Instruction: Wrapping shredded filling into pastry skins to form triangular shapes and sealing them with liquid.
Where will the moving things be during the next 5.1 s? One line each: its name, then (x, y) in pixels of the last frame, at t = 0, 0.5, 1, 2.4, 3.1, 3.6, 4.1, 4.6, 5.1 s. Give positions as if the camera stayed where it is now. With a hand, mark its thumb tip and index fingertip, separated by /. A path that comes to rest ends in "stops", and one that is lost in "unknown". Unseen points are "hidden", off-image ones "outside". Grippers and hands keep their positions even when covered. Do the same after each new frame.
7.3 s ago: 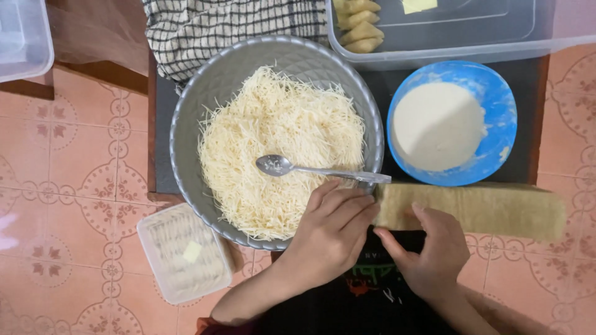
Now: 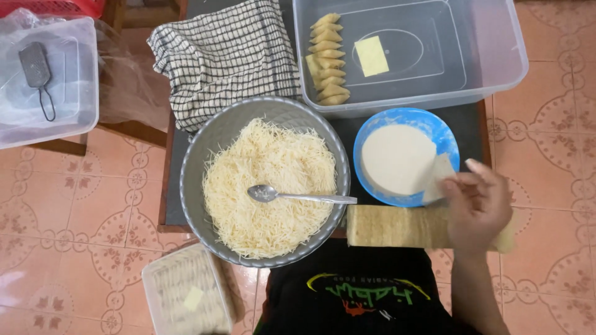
metal spoon: (300, 196) (300, 196) (300, 196) (300, 196) (300, 196) (303, 203) (322, 221) (305, 233) (323, 195)
thin pastry skin: (440, 179) (533, 249) (367, 256) (315, 237) (312, 250) (224, 238) (206, 225) (217, 218) (230, 218)
right hand: (448, 178)/(475, 162) (492, 295)/(483, 283) (393, 229)/(397, 206) (335, 219)/(358, 191) (337, 231)/(336, 184) (323, 215)/(310, 200) (335, 226)/(325, 217) (309, 231)/(309, 226) (346, 204)/(353, 185)

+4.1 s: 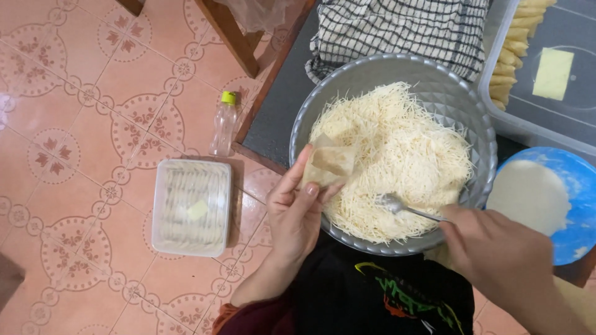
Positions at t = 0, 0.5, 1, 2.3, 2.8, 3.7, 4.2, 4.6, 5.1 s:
metal spoon: (421, 213) (396, 217) (453, 193) (454, 202) stops
thin pastry skin: (329, 166) (335, 163) (352, 169) (403, 192) (400, 193) (433, 217) (470, 207) (461, 206) (427, 183)
left hand: (315, 187)/(309, 149) (323, 184)/(315, 149) (349, 198)/(343, 161) (384, 206)/(390, 183) (395, 198)/(403, 175) (419, 215)/(424, 156) (433, 215)/(437, 215) (423, 177)/(464, 208) (417, 192)/(427, 209)
right hand: (450, 228)/(446, 215) (414, 219)/(417, 215) (491, 217)/(517, 203) (445, 238)/(456, 175) (427, 242)/(460, 178) (427, 222)/(476, 180) (467, 215)/(511, 188) (464, 208)/(482, 205) (532, 216)/(512, 184)

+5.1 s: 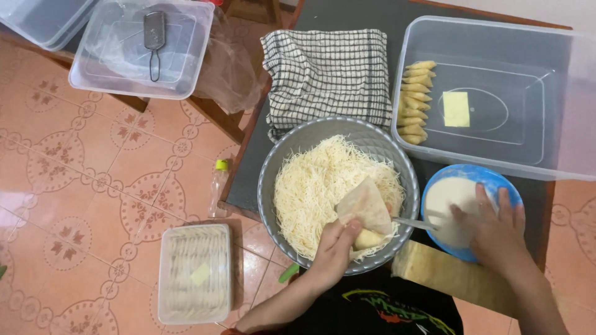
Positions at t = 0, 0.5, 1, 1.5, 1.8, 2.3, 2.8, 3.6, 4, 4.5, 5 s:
thin pastry skin: (365, 216) (414, 248) (432, 246) (427, 250) (397, 246) (376, 232) (368, 237) (368, 237) (374, 252) (391, 256) (367, 232)
left hand: (357, 224)/(370, 238) (397, 251)/(414, 258) (427, 269)/(429, 282) (414, 246)/(419, 260) (383, 231)/(393, 250) (366, 232)/(375, 251) (382, 265)/(370, 212) (368, 259)/(367, 219) (366, 258)/(353, 189) (380, 247)/(371, 183) (371, 233)/(380, 220)
right hand: (480, 234)/(456, 207) (468, 234)/(484, 209) (438, 271)/(451, 210) (452, 259)/(517, 232) (405, 249)/(428, 197) (393, 237)/(404, 192) (385, 250)/(414, 196) (411, 235)/(402, 201) (372, 265)/(388, 250) (396, 260)/(426, 233) (393, 242)/(417, 205)

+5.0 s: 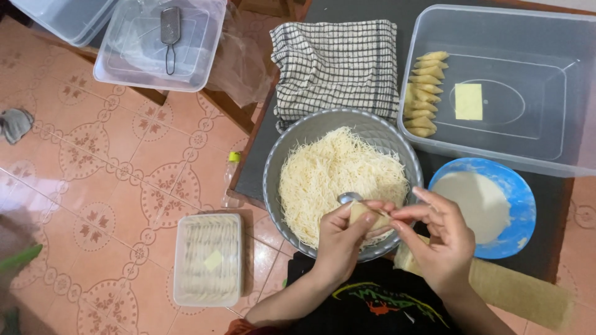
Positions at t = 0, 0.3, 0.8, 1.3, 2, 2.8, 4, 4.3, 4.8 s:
thin pastry skin: (369, 218) (366, 219) (370, 224) (368, 240) (344, 237) (345, 238) (454, 133) (455, 135) (457, 138)
left hand: (373, 218)/(382, 205) (359, 208)/(374, 204) (366, 235)/(377, 198) (376, 249)/(379, 227) (361, 243)/(355, 218) (353, 244)/(343, 205) (322, 228)/(323, 210) (323, 228)/(325, 210) (366, 246)/(371, 229)
right hand: (395, 227)/(419, 190) (393, 233)/(393, 231) (378, 244)/(402, 211) (396, 244)/(415, 204) (395, 218)/(412, 196) (376, 225)/(384, 198) (448, 132)/(461, 107) (450, 133)/(442, 113) (408, 244)/(436, 216)

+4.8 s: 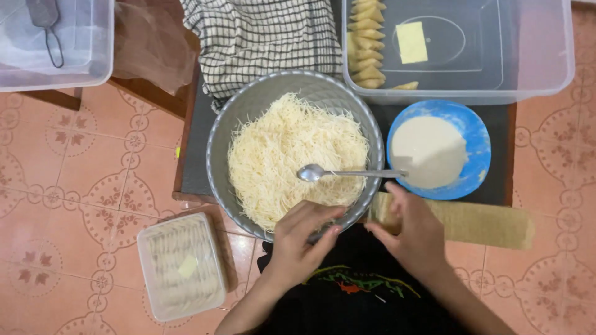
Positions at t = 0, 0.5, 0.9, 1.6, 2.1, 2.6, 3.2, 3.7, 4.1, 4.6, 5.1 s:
metal spoon: (350, 173) (350, 173) (350, 173) (350, 173) (350, 173) (350, 173) (350, 173) (350, 173) (351, 186) (334, 208) (345, 217)
thin pastry skin: (454, 221) (454, 221) (459, 229) (415, 268) (336, 234) (326, 245) (297, 229) (323, 240) (269, 224) (242, 203) (247, 199)
left hand: (339, 228)/(341, 209) (386, 233)/(388, 219) (387, 244)/(393, 227) (398, 292)/(406, 230) (316, 248)/(316, 226) (295, 241)/(267, 201) (272, 217)/(284, 187) (296, 264)/(307, 215) (258, 244)/(254, 211) (236, 227)/(230, 200) (242, 225)/(235, 198)
right hand: (380, 215)/(402, 181) (388, 240)/(400, 212) (404, 236)/(416, 203) (427, 283)/(438, 259) (348, 245)/(340, 174) (334, 245)/(339, 185) (313, 274)/(318, 210) (336, 221)/(332, 175) (359, 199)/(352, 161) (353, 213)/(335, 197) (365, 219)/(352, 205)

